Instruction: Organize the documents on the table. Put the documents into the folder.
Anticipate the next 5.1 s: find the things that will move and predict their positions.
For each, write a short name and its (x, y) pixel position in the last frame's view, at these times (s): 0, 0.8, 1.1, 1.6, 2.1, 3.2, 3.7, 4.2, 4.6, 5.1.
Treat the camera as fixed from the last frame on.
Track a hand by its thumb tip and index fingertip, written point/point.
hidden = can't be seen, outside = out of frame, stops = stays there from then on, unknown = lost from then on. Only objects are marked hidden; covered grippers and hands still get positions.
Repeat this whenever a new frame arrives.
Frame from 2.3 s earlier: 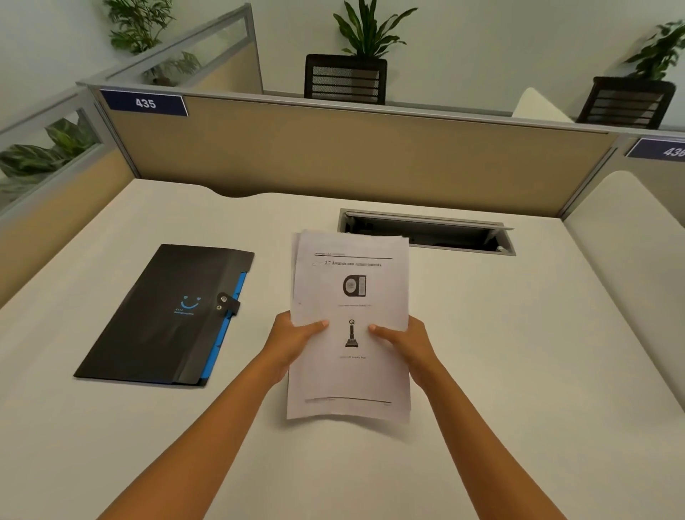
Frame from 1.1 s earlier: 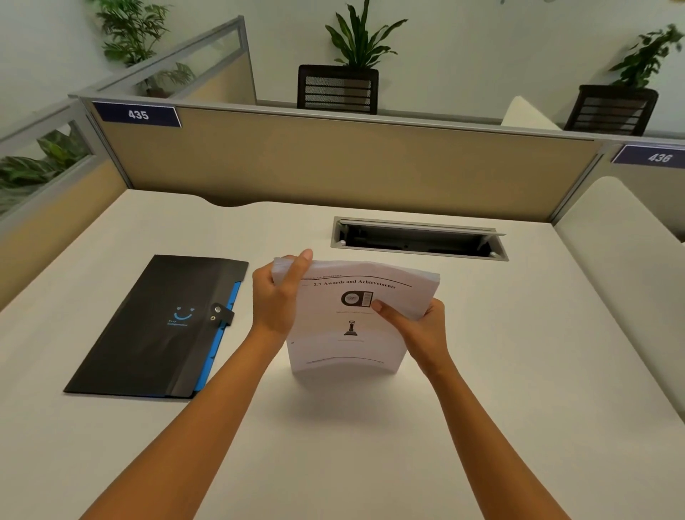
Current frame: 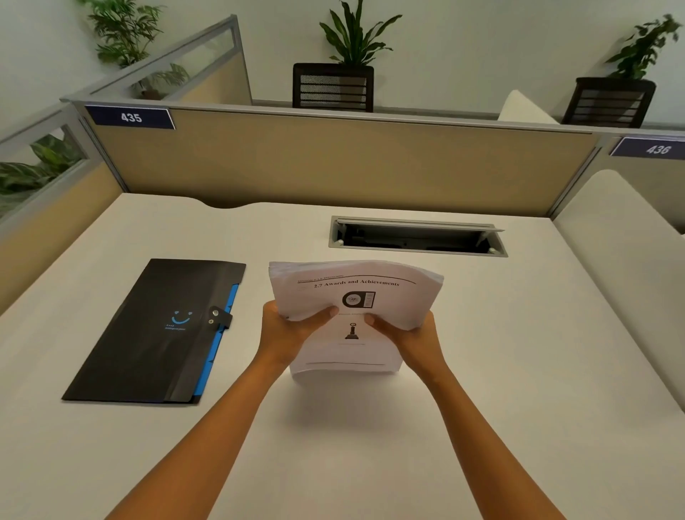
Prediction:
stack of white printed documents: (351, 325) (351, 332) (350, 334) (350, 361) (374, 348) (375, 350) (378, 351) (380, 350) (387, 346) (369, 360)
black smiley folder with blue dividers: (162, 326) (162, 326) (162, 326) (162, 326) (162, 326) (190, 326) (246, 337) (258, 345) stops
left hand: (334, 306)/(318, 278) (335, 334)/(317, 309) (333, 346)/(317, 316) (332, 365)/(322, 354) (258, 328)/(255, 317) (244, 346)/(203, 328) (303, 359)/(260, 335) (312, 366)/(272, 345) (298, 351)/(278, 359) (271, 334)/(267, 357)
right hand: (367, 316)/(378, 289) (363, 337)/(373, 307) (363, 344)/(372, 318) (378, 364)/(372, 359) (404, 355)/(401, 351) (405, 356)/(400, 353) (405, 355)/(399, 351) (406, 354)/(400, 349) (413, 354)/(409, 351) (396, 352)/(391, 355)

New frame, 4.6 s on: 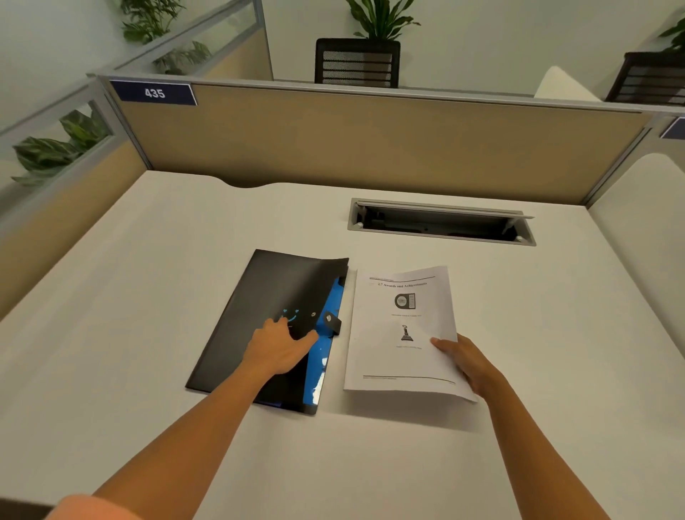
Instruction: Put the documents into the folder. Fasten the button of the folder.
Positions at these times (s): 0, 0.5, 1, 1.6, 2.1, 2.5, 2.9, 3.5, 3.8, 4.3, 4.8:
stack of white printed documents: (405, 331) (386, 343) (355, 312) (336, 321) (341, 321) (341, 318) (336, 362) (347, 329) (352, 322) (352, 350) hidden
black smiley folder with blue dividers: (275, 325) (274, 325) (266, 324) (266, 324) (268, 321) (286, 323) (297, 325) (301, 327) (304, 328) stops
left hand: (314, 331)/(295, 338) (288, 313)/(284, 336) (288, 313)/(284, 335) (300, 319)/(280, 344) (310, 323)/(307, 334) (323, 322)/(319, 328) (331, 312)/(330, 328) (338, 317)/(336, 330) (345, 321)/(344, 331) (347, 325)/(346, 339) (362, 332)/(355, 349)
right hand: (431, 340)/(426, 338) (414, 337)/(408, 340) (387, 309)/(381, 305) (357, 318)/(360, 309) (351, 323)/(355, 315) (330, 317)/(337, 311) (325, 323)/(331, 322) (339, 339)/(339, 340) (333, 346)/(335, 341) (356, 339)/(348, 356) (368, 337)/(379, 335)

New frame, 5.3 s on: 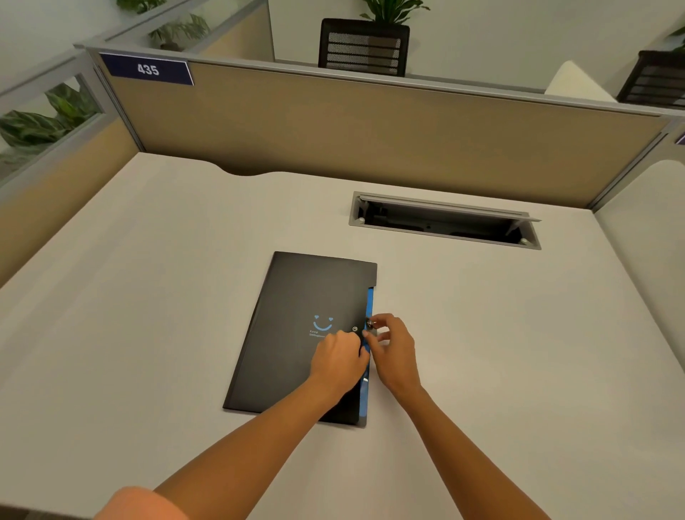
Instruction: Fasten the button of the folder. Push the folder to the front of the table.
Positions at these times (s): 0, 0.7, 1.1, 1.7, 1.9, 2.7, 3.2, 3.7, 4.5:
left hand: (363, 341)/(354, 352) (352, 348)/(346, 329) (354, 345)/(347, 328) (358, 346)/(344, 341) (358, 347)/(344, 340) (355, 345)/(345, 336) (354, 342)/(347, 332) (352, 353)/(346, 327) (299, 351)/(243, 329)
right hand: (368, 330)/(372, 318) (361, 342)/(356, 320) (364, 354)/(357, 327) (352, 326)/(360, 326) (351, 326)/(360, 328) (352, 324)/(370, 319) (351, 324)/(368, 324) (353, 326)/(367, 321) (351, 353)/(379, 338)

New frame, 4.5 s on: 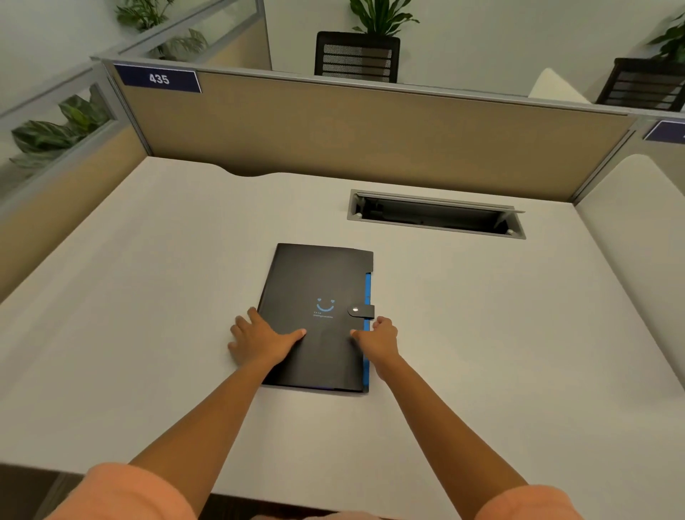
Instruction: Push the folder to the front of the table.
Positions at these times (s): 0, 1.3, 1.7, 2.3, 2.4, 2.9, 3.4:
black smiley folder with blue dividers: (317, 314) (312, 280) (299, 237) (293, 219) (295, 216) (298, 210) (296, 208)
left hand: (304, 330)/(251, 312) (284, 281)/(244, 291) (283, 256)/(242, 254) (280, 239)/(244, 235) (280, 235)/(247, 230) (285, 242)/(266, 229) (301, 253)/(278, 232)
right hand: (352, 331)/(377, 319) (341, 292)/(359, 280) (323, 254)/(341, 245) (311, 253)/(332, 233) (313, 248)/(335, 230) (318, 243)/(337, 226) (312, 254)/(323, 234)

